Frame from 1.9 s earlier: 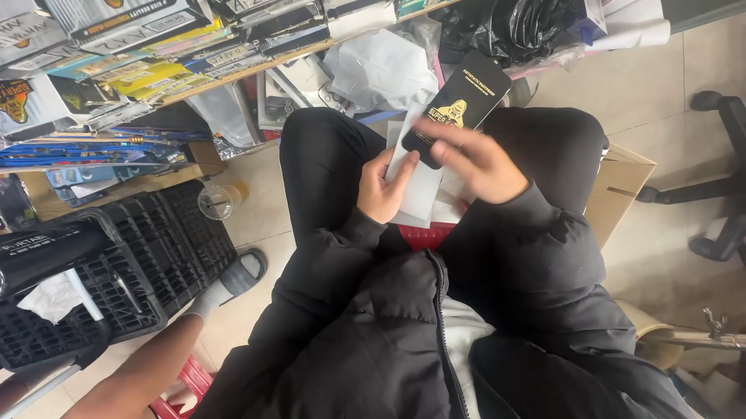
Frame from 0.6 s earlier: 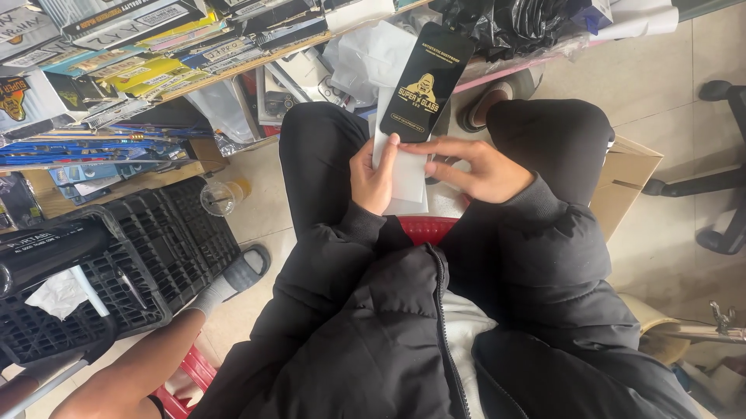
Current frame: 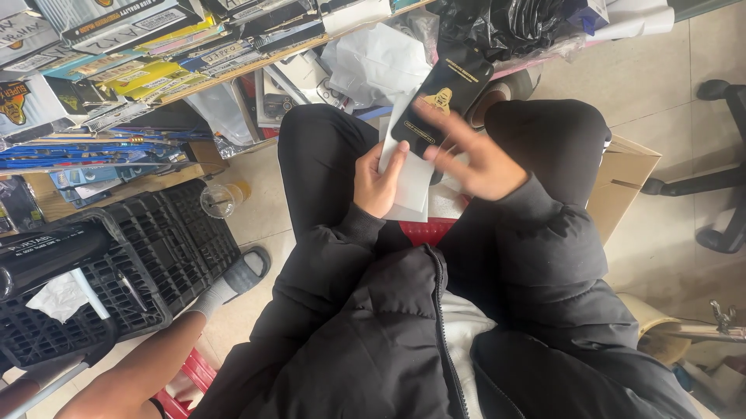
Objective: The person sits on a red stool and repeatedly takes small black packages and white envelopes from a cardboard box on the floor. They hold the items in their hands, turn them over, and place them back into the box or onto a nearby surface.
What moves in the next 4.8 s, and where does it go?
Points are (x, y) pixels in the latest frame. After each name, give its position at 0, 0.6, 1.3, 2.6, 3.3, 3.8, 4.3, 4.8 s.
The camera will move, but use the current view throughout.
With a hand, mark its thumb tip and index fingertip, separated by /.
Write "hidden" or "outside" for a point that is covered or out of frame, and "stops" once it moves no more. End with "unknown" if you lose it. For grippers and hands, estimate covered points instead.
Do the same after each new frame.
black screen protector with gold logo: (443, 100) (454, 110) (441, 99) (452, 110) (451, 103) (432, 127) (467, 87) (460, 109)
white translucent sleeve: (410, 175) (419, 181) (411, 175) (418, 182) (418, 178) (417, 190) (420, 180) (423, 187)
left hand: (406, 142)/(408, 162) (418, 150)/(418, 165) (405, 143)/(408, 160) (415, 151)/(420, 157) (418, 145)/(419, 160) (401, 146)/(414, 163) (414, 149)/(420, 161) (428, 154)/(423, 175)
right hand: (424, 155)/(414, 104) (451, 119)/(461, 66) (429, 143)/(422, 103) (460, 110)/(487, 50) (473, 96)/(515, 38) (433, 128)/(432, 127) (473, 104)/(475, 83) (463, 115)/(497, 43)

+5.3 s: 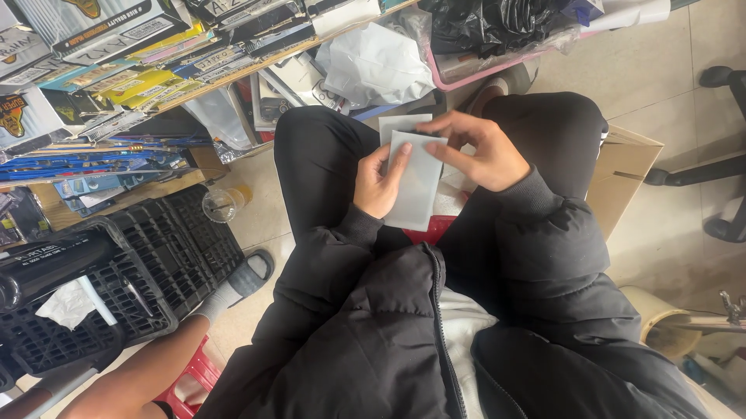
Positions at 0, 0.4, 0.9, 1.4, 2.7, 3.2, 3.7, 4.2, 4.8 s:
white translucent sleeve: (415, 182) (481, 111) (604, 179) (529, 215) hidden hidden hidden hidden hidden
white translucent sleeve: (399, 126) (406, 173) (422, 164) (426, 162) (402, 168) (412, 172) (424, 154) (420, 153) (407, 160)
black screen protector with gold logo: hidden hidden hidden hidden hidden hidden (445, 107) (452, 93) (448, 102)
left hand: (413, 144)/(415, 168) (388, 141)/(398, 139) (422, 141)/(411, 114) (432, 139)/(411, 104) (419, 158)/(405, 173) (425, 166)/(412, 176) (425, 166)/(419, 172) (420, 161)/(415, 170) (407, 156)/(404, 175)
right hand: (429, 147)/(421, 128) (520, 97)/(531, 73) (633, 191)/(631, 195) (544, 224)/(550, 220) (421, 123)/(417, 128) (423, 131)/(420, 141) (459, 94)/(452, 106) (456, 87)/(448, 99) (474, 83)/(468, 79)

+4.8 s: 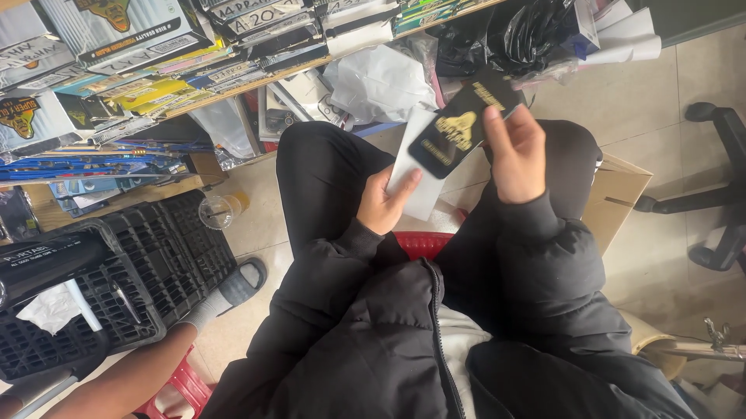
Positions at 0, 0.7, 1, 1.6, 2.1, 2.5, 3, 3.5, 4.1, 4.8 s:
white translucent sleeve: (420, 177) (406, 170) (414, 183) (415, 183) (412, 180) (402, 171) (397, 169) (406, 176) stops
black screen protector with gold logo: (463, 123) (443, 123) (450, 127) (449, 127) (445, 125) (433, 117) (421, 109) (434, 120) stops
left hand: (421, 174)/(415, 191) (416, 167)/(415, 177) (423, 173)/(418, 185) (416, 173)/(418, 178) (418, 171)/(415, 181) (409, 161)/(411, 172) (401, 156)/(404, 169) (412, 161)/(410, 173) (406, 164)/(409, 165) (406, 158)/(407, 173)
right hand: (489, 107)/(482, 103) (416, 181)/(394, 157) (464, 128)/(478, 72) (461, 126)/(479, 72) (463, 127)/(476, 75) (427, 177)/(408, 147) (422, 181)/(400, 151) (458, 134)/(468, 83) (463, 127)/(485, 71) (462, 129)/(460, 89)

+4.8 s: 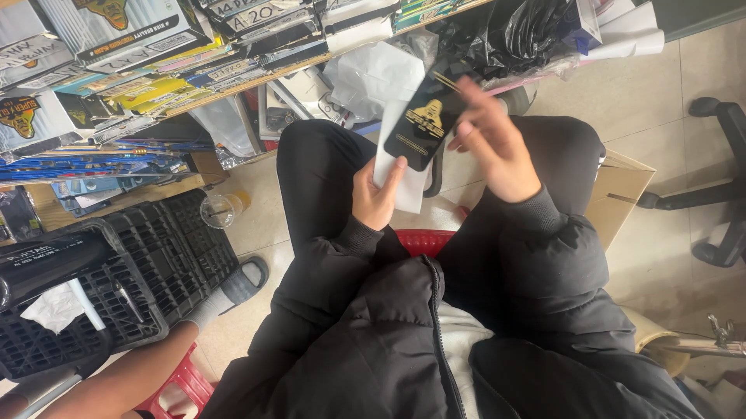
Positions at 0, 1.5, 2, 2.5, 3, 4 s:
black screen protector with gold logo: (430, 114) (450, 124) (452, 125) (448, 122) (440, 118) (431, 116)
left hand: (406, 156)/(408, 170) (420, 167)/(417, 178) (418, 171)/(419, 173) (421, 165)/(416, 174) (410, 164)/(409, 173) (410, 158)/(410, 170)
right hand: (462, 125)/(460, 85) (432, 160)/(424, 115) (467, 120)/(482, 69) (446, 141)/(443, 97) (432, 161)/(412, 140) (452, 134)/(455, 86)

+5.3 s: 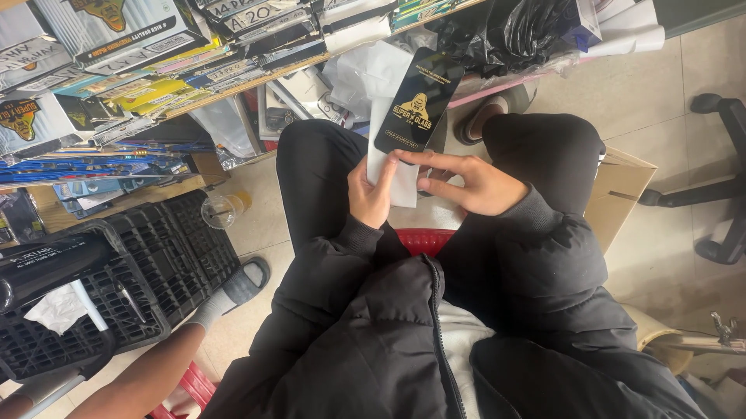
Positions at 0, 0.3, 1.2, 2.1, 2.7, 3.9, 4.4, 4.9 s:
white translucent sleeve: (396, 168) (411, 178) stops
black screen protector with gold logo: (420, 105) (446, 123) (449, 125) (442, 120) (436, 117) (444, 123) stops
left hand: (399, 151)/(403, 165) (417, 166)/(415, 178) (422, 169)/(417, 177) (413, 165)/(411, 173) (409, 161)/(410, 169) (411, 166)/(416, 167) (419, 166)/(415, 176) (417, 166)/(414, 176)
right hand: (415, 180)/(393, 151) (459, 124)/(479, 66) (441, 145)/(439, 96) (427, 181)/(398, 161) (427, 180)/(401, 161) (461, 123)/(481, 68) (433, 159)/(418, 127) (420, 184)/(396, 156)

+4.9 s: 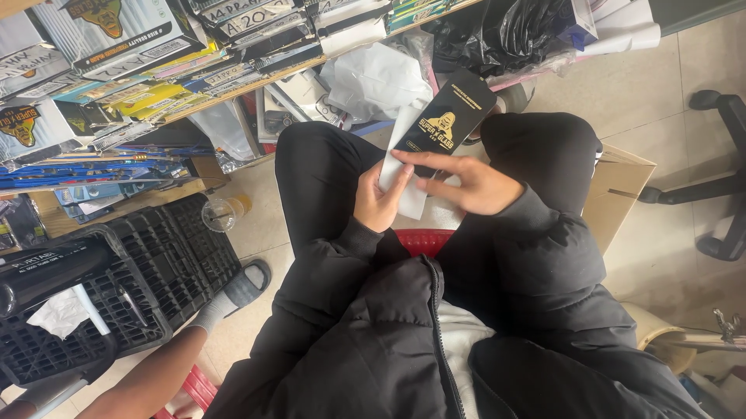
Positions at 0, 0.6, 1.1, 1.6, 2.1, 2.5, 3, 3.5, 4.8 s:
white translucent sleeve: (408, 175) (405, 173) (395, 171) (398, 175) (407, 175) (410, 179) (421, 190) (421, 176) (419, 185)
black screen protector with gold logo: (443, 123) (439, 121) (419, 108) (425, 113) (442, 121) (447, 122) (446, 134) (498, 86) (426, 139)
left hand: (415, 165)/(412, 176) (411, 162)/(410, 169) (395, 154)/(399, 164) (402, 155)/(405, 168) (412, 166)/(411, 176) (420, 167)/(415, 178) (403, 160)/(416, 177) (413, 166)/(421, 165) (410, 160)/(417, 166)
right hand: (418, 183)/(394, 155) (422, 182)/(398, 159) (424, 164)/(405, 130) (447, 135)/(438, 101) (418, 183)/(394, 147) (483, 104)/(530, 47) (446, 124)/(443, 111) (516, 95)/(528, 63) (435, 154)/(425, 131)

